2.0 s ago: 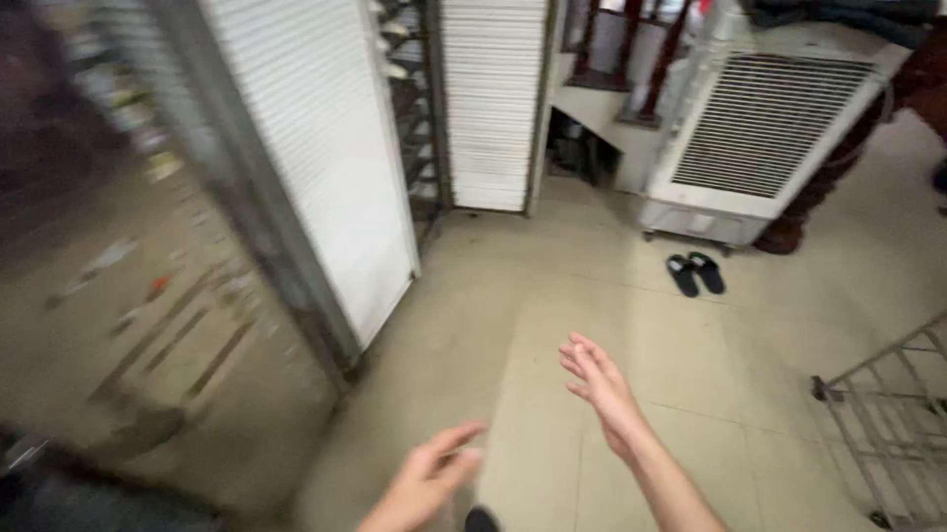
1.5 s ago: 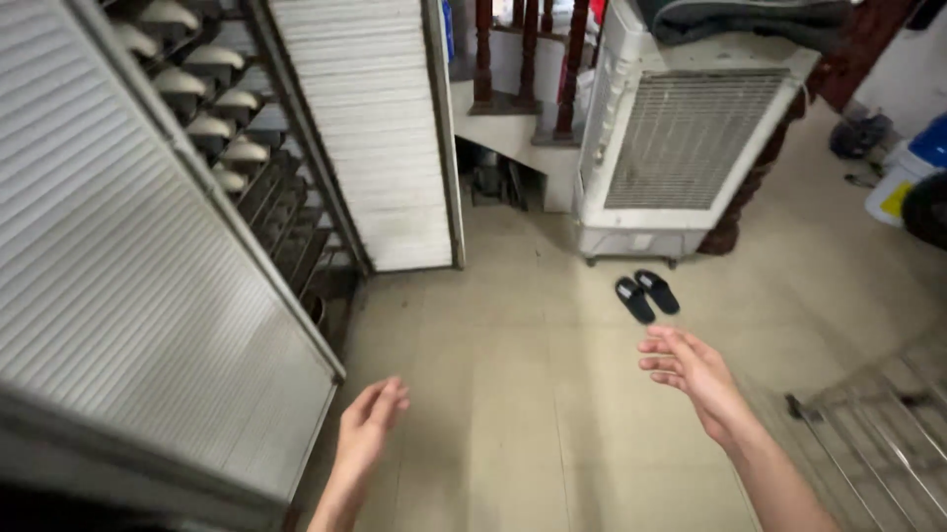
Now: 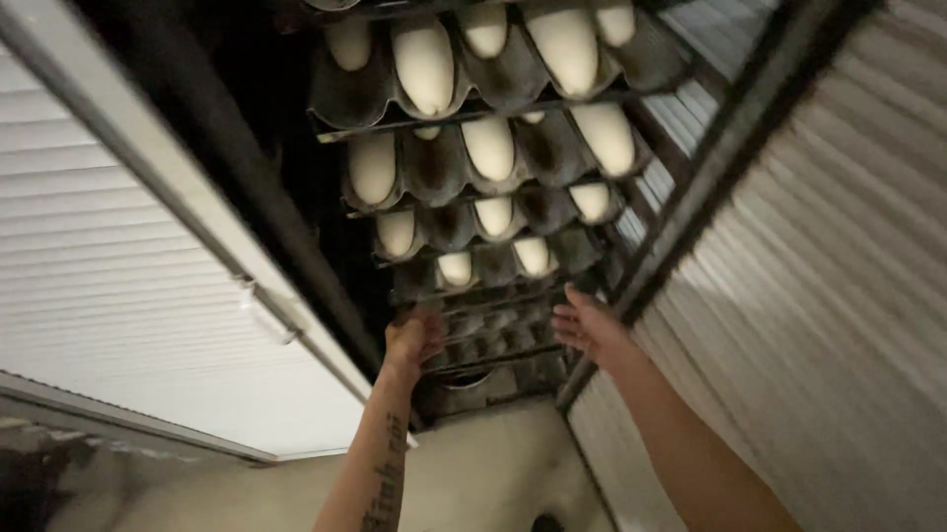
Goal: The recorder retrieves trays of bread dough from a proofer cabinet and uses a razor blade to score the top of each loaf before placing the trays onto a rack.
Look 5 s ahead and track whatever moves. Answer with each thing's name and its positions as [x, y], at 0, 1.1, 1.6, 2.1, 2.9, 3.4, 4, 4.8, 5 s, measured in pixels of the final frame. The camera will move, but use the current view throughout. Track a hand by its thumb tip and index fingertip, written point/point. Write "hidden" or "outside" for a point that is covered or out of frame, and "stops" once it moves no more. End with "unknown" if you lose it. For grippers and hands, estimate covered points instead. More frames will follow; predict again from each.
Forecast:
perforated metal tray of dough loaves: [494, 266] [491, 281] [502, 349] [503, 413] outside outside outside outside outside
left hand: [422, 309]/[431, 318] [433, 333]/[418, 353] [337, 527]/[378, 500] [347, 522]/[367, 521] outside outside outside unknown
right hand: [568, 285]/[572, 300] [561, 319]/[558, 328] [611, 467]/[591, 468] [717, 499]/[670, 500] outside unknown

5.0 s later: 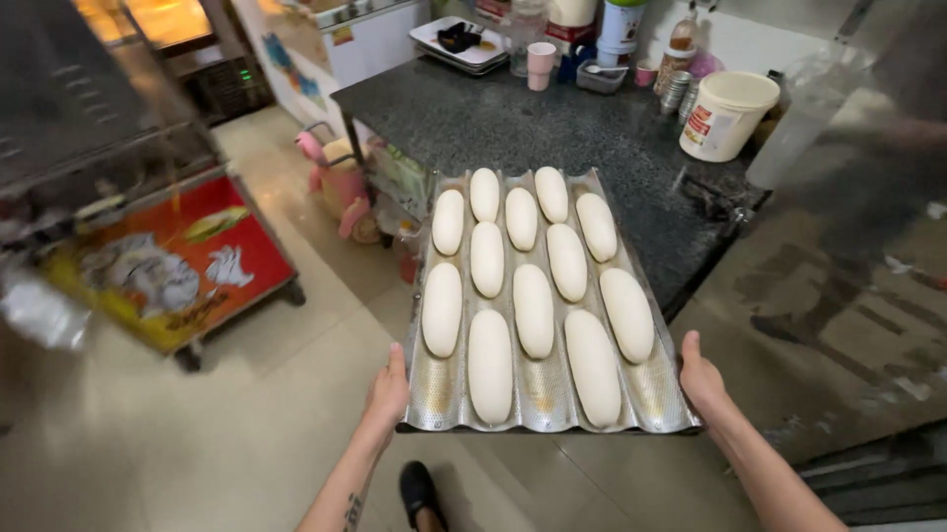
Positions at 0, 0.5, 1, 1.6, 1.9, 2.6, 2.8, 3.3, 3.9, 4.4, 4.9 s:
perforated metal tray of dough loaves: [531, 299] [522, 205] [539, 173] [543, 174] [544, 177] [553, 147] stops
cream paper cup: hidden hidden hidden hidden hidden outside outside outside outside [425, 76] [431, 95]
left hand: [398, 342]/[406, 376] [408, 184]/[407, 227] [439, 150]/[436, 184] [454, 159]/[453, 182] [452, 167]/[444, 178] outside outside outside outside [411, 72]/[413, 79] [424, 82]/[425, 89]
right hand: [687, 335]/[678, 378] [625, 257]/[618, 305] [616, 227]/[602, 261] [595, 210]/[581, 241] [597, 226]/[592, 260] [567, 25]/[580, 24] outside outside [495, 3]/[500, 9] [438, 82]/[450, 85] [435, 100]/[448, 100]

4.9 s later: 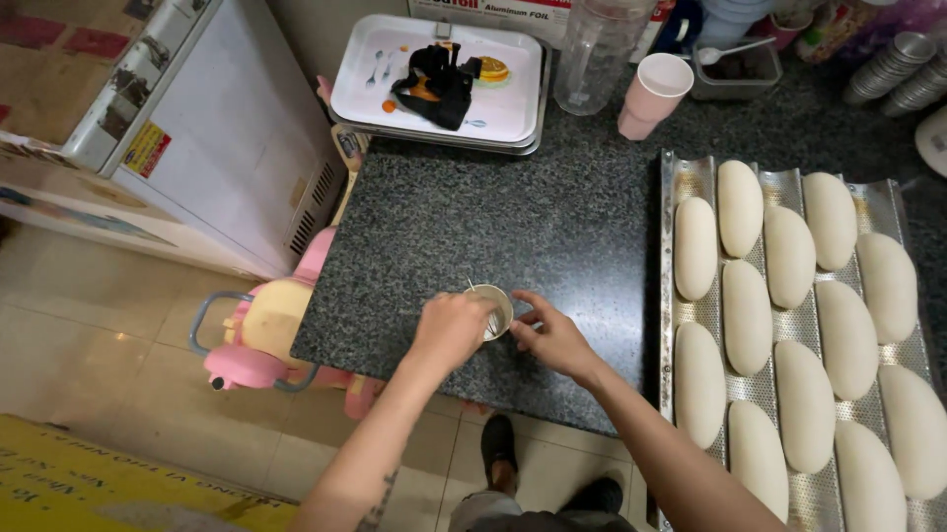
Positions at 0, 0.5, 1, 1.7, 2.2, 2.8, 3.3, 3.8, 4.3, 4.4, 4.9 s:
cream paper cup: [490, 313] [496, 306] [497, 306] [574, 240] stops
razor blade: hidden hidden hidden [482, 304] [587, 303] [799, 330] [942, 323] [909, 268] [785, 170] [782, 156] hidden
left hand: [480, 314]/[485, 318] [481, 298]/[482, 307] [480, 299]/[483, 310] [477, 308]/[472, 309] [570, 312]/[565, 305] [783, 337]/[780, 335] [930, 340]/[920, 340] [901, 281]/[901, 282] [785, 177]/[774, 185] [781, 164]/[770, 170] [762, 154]/[753, 153]
right hand: [515, 327]/[516, 296] [509, 331]/[511, 306] [508, 333]/[511, 309] [521, 317]/[530, 297] [595, 313]/[597, 313] [813, 343]/[811, 342] outside [927, 265]/[911, 272] [894, 231]/[880, 235] [895, 230]/[880, 235] [883, 227]/[867, 235]

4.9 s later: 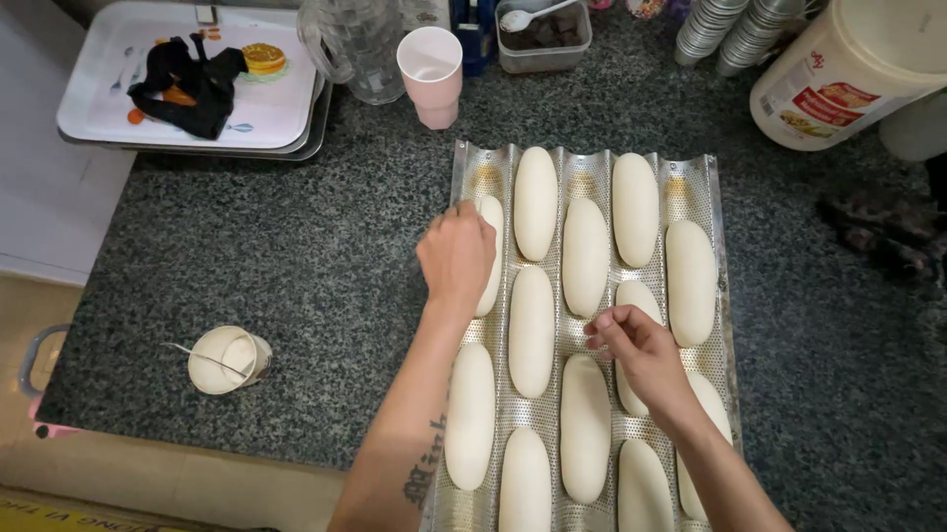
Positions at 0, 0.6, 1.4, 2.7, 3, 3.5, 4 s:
razor blade: hidden hidden [464, 415] [515, 523] [512, 520] [507, 513] [502, 506]
left hand: [479, 223]/[471, 222] [474, 273]/[473, 274] [463, 431]/[456, 440] outside [507, 505]/[504, 509] outside [505, 526]/outside
right hand: [600, 318]/[593, 323] [597, 323]/[588, 331] [585, 368]/[578, 373] [609, 417]/[597, 422] [607, 420]/[597, 425] [610, 423]/[601, 426] [619, 404]/[607, 408]

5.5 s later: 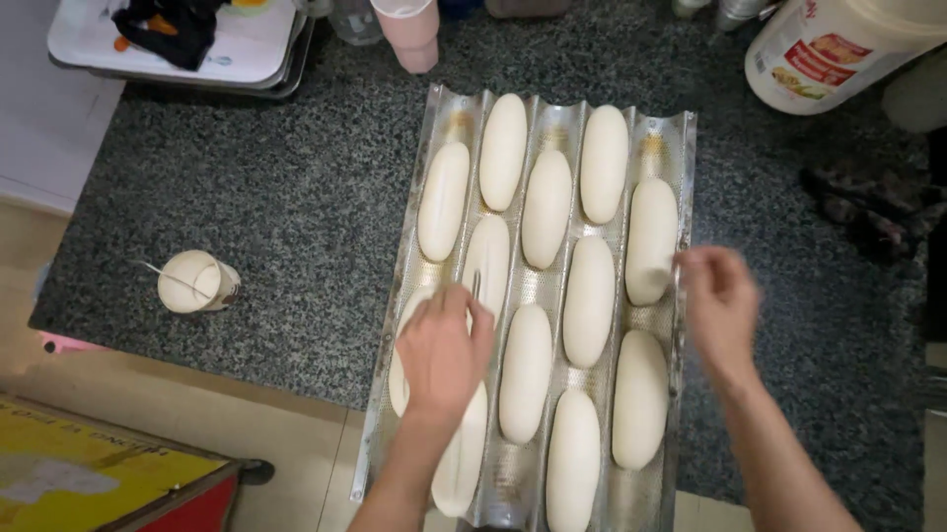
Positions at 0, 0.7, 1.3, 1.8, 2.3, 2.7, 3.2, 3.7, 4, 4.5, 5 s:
razor blade: [475, 285] [505, 121] hidden hidden hidden hidden hidden hidden hidden [628, 229] hidden
left hand: [469, 307]/[466, 311] [500, 131]/[492, 134] [493, 155]/[491, 157] [515, 221]/[509, 223] [541, 180]/[538, 180] [538, 254]/[536, 254] [577, 197]/[570, 200] [593, 126]/[588, 131] [585, 172]/[585, 176] [624, 242]/[620, 244] [649, 207]/[642, 212]
right hand: [693, 265]/[687, 260] [695, 294]/[727, 271] [692, 296]/[723, 274] [696, 295]/[726, 273] [694, 290]/[727, 266] [697, 288]/[729, 265] [691, 288]/[724, 264] [688, 282]/[722, 258] stops

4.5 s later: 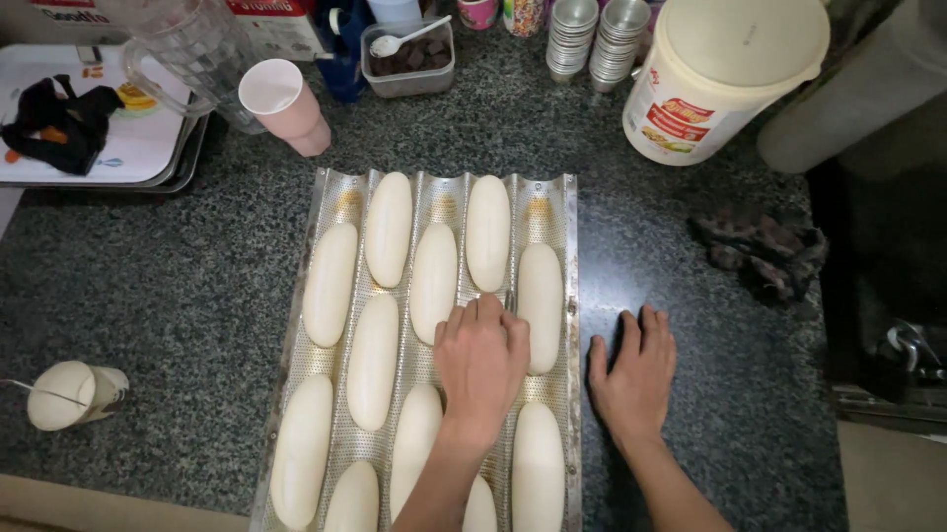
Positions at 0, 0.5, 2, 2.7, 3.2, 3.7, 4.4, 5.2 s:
razor blade: [507, 301] hidden [546, 512] [538, 509] [504, 486] [501, 364] hidden hidden
left hand: [504, 317]/[502, 318] [537, 270]/[532, 275] outside outside [494, 517]/[497, 518] [499, 382]/[495, 394] [509, 337]/[501, 339] [481, 494]/[477, 501]
right hand: [596, 342]/[628, 316] [595, 337]/[626, 313] [563, 517]/[570, 519] [561, 516]/[556, 517] [628, 434]/[619, 433] [634, 393]/[661, 359] [630, 399]/[660, 362] [629, 408]/[660, 370]

